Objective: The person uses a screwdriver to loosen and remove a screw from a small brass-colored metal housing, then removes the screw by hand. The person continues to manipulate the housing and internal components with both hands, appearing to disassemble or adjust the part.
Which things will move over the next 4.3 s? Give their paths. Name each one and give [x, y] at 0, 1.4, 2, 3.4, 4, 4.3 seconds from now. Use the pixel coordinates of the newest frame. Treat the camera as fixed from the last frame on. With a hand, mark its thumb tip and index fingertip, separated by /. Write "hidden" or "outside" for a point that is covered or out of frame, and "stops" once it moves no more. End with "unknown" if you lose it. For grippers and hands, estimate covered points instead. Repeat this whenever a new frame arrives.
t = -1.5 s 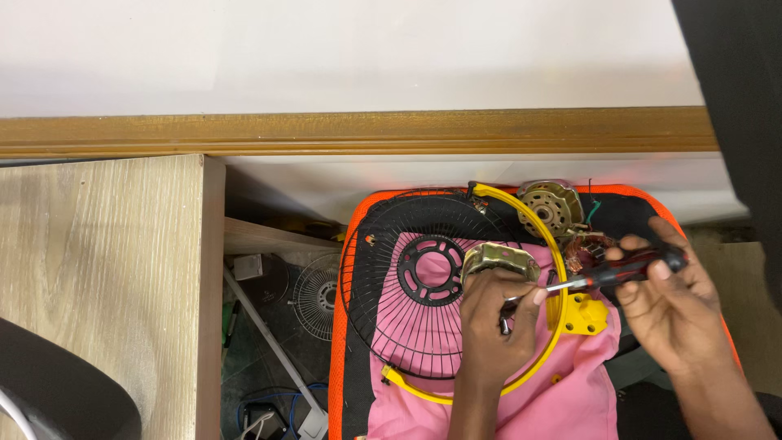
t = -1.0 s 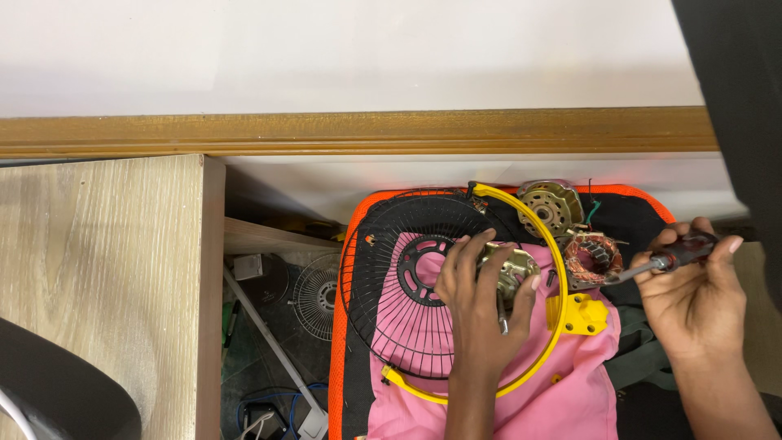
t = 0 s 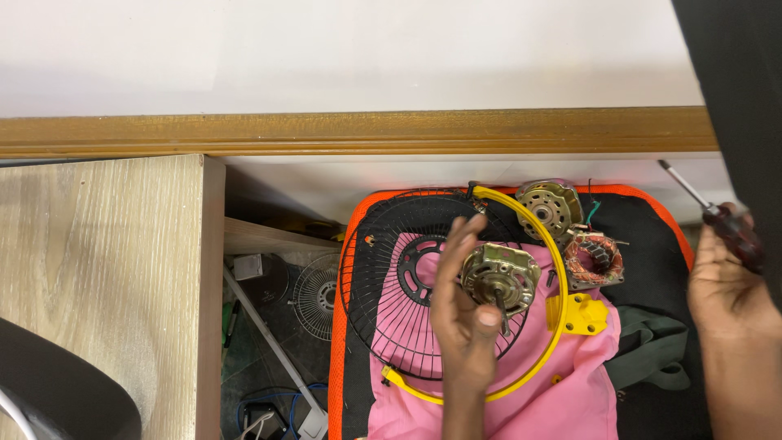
red and black screwdriver: [721, 220] [729, 221] [686, 237] [646, 260] [654, 259] [682, 261]
brass motor housing with shaft: [499, 277] [532, 262] [537, 260] [488, 280] [511, 269] [532, 270]
left hand: [496, 313]/[474, 229] [563, 221]/[592, 173] [583, 286]/[585, 263] [426, 290]/[464, 234] [552, 290]/[508, 254] [571, 297]/[540, 253]
right hand: [770, 267]/[746, 225] outside/[754, 217] [725, 240]/[711, 244] [696, 251]/[690, 247] [701, 258]/[712, 246] [737, 270]/[716, 270]

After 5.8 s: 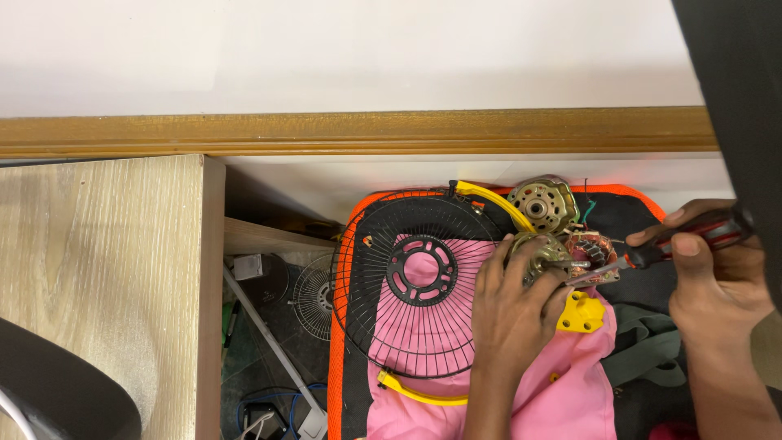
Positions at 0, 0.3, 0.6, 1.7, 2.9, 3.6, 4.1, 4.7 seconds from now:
red and black screwdriver: [657, 252] [660, 261] [661, 260] [661, 261] [671, 283] [671, 284] stops
right hand: [679, 232]/[680, 235] [675, 246]/[685, 238] [671, 246]/[681, 235] [692, 263]/[700, 236] [714, 284]/[702, 287] [717, 302]/[704, 301] [723, 309]/[725, 279] [696, 303]/[680, 297]

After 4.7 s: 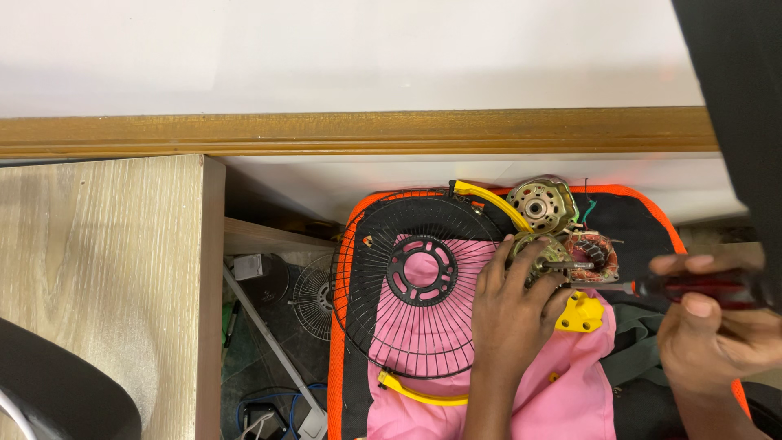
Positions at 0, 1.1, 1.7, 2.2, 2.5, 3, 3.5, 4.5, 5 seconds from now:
red and black screwdriver: [670, 288] [670, 285] [671, 288] [667, 298] [672, 292] [662, 272] [669, 281] [662, 279] [661, 279]
left hand: [572, 294]/[557, 278] [571, 293]/[559, 277] [574, 296]/[573, 276] [561, 290]/[570, 277] [564, 289]/[569, 276] [563, 291]/[565, 274] stops
right hand: [695, 302]/[679, 296] [691, 288]/[763, 263] [649, 294]/[663, 258] [621, 301]/[640, 274] [658, 297]/[731, 273] [707, 278]/[697, 249] [711, 293]/[705, 273] [694, 292]/[711, 254] [688, 291]/[733, 256]

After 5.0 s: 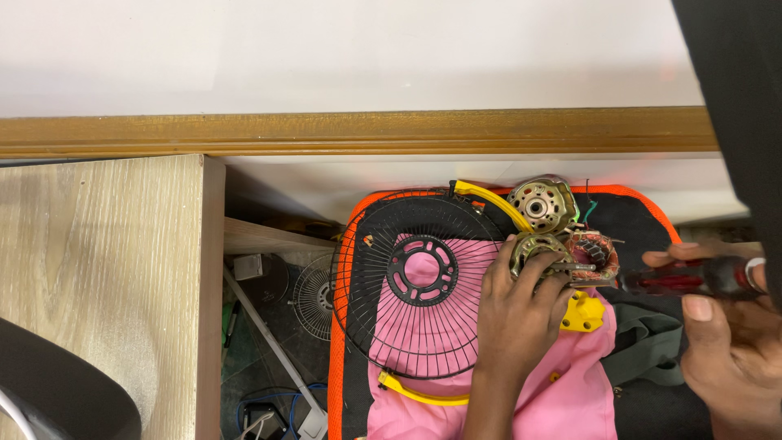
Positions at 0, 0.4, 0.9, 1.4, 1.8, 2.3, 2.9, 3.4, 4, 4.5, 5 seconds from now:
red and black screwdriver: [662, 280] [661, 282] [666, 292] [660, 287] [663, 286] [666, 290] [666, 283] [669, 292] [668, 301] [674, 285] [644, 300]
right hand: [689, 292]/[735, 257] [682, 303]/[742, 271] [695, 286]/[698, 268] [706, 313]/[727, 271] [695, 302]/[718, 261] [700, 300]/[699, 272] [701, 294]/[707, 258] [711, 303]/[711, 275] [699, 312]/[710, 294] [741, 298]/[722, 263] [668, 249]/[669, 223]

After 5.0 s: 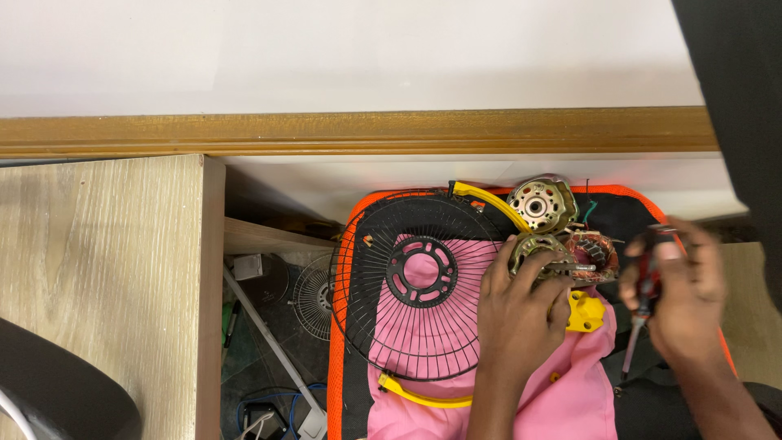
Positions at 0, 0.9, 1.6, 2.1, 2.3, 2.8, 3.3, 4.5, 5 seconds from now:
red and black screwdriver: [644, 299] [613, 269] [615, 269] [617, 270] [620, 271] [614, 285] [617, 278] [614, 278] [608, 274]
left hand: [563, 294]/[567, 282] [571, 292]/[569, 276] [579, 286]/[567, 277] [577, 289]/[572, 275] [578, 296]/[576, 279] [575, 309]/[573, 289] [585, 299]/[577, 280] [590, 297]/[571, 284] [571, 297]/[569, 284]
right hand: [667, 249]/[668, 224] [594, 271]/[603, 244] [594, 272]/[605, 243] [596, 274]/[607, 244] [599, 275]/[611, 244] [593, 293]/[606, 253] [598, 285]/[614, 250] [596, 286]/[609, 250] [588, 283]/[601, 249]

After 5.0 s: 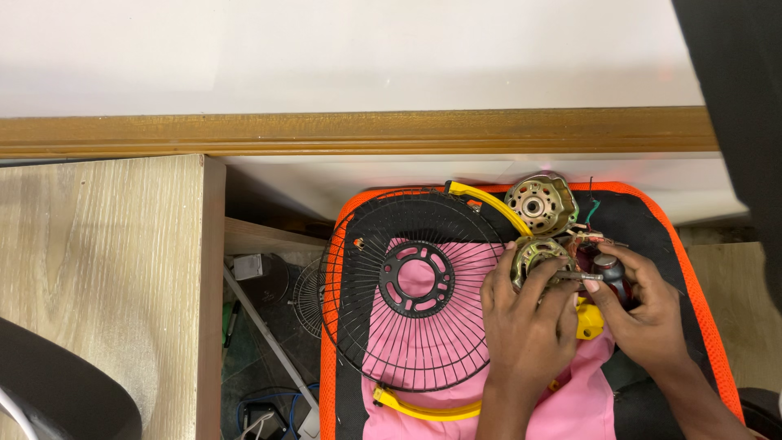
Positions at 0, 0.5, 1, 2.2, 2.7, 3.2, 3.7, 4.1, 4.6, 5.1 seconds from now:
red and black screwdriver: [610, 275] [610, 275] [612, 276] [610, 277] [611, 277] [611, 277] [612, 277] [619, 282] [633, 294] hidden
left hand: [573, 298]/[571, 285] [576, 297]/[571, 282] [581, 295]/[568, 284] [577, 301]/[575, 284] [584, 294]/[569, 285] [581, 300]/[575, 281] [582, 295]/[570, 281] [573, 304]/[576, 267] [570, 306]/[573, 271] [571, 307]/[565, 276]
right hand: [590, 284]/[603, 249] [592, 286]/[604, 250] [592, 285]/[605, 250] [591, 286]/[604, 251] [591, 286]/[605, 250] [592, 286]/[604, 250] [591, 285]/[604, 250] [600, 287]/[614, 256] [625, 263]/[639, 236] [569, 297]/[569, 284]

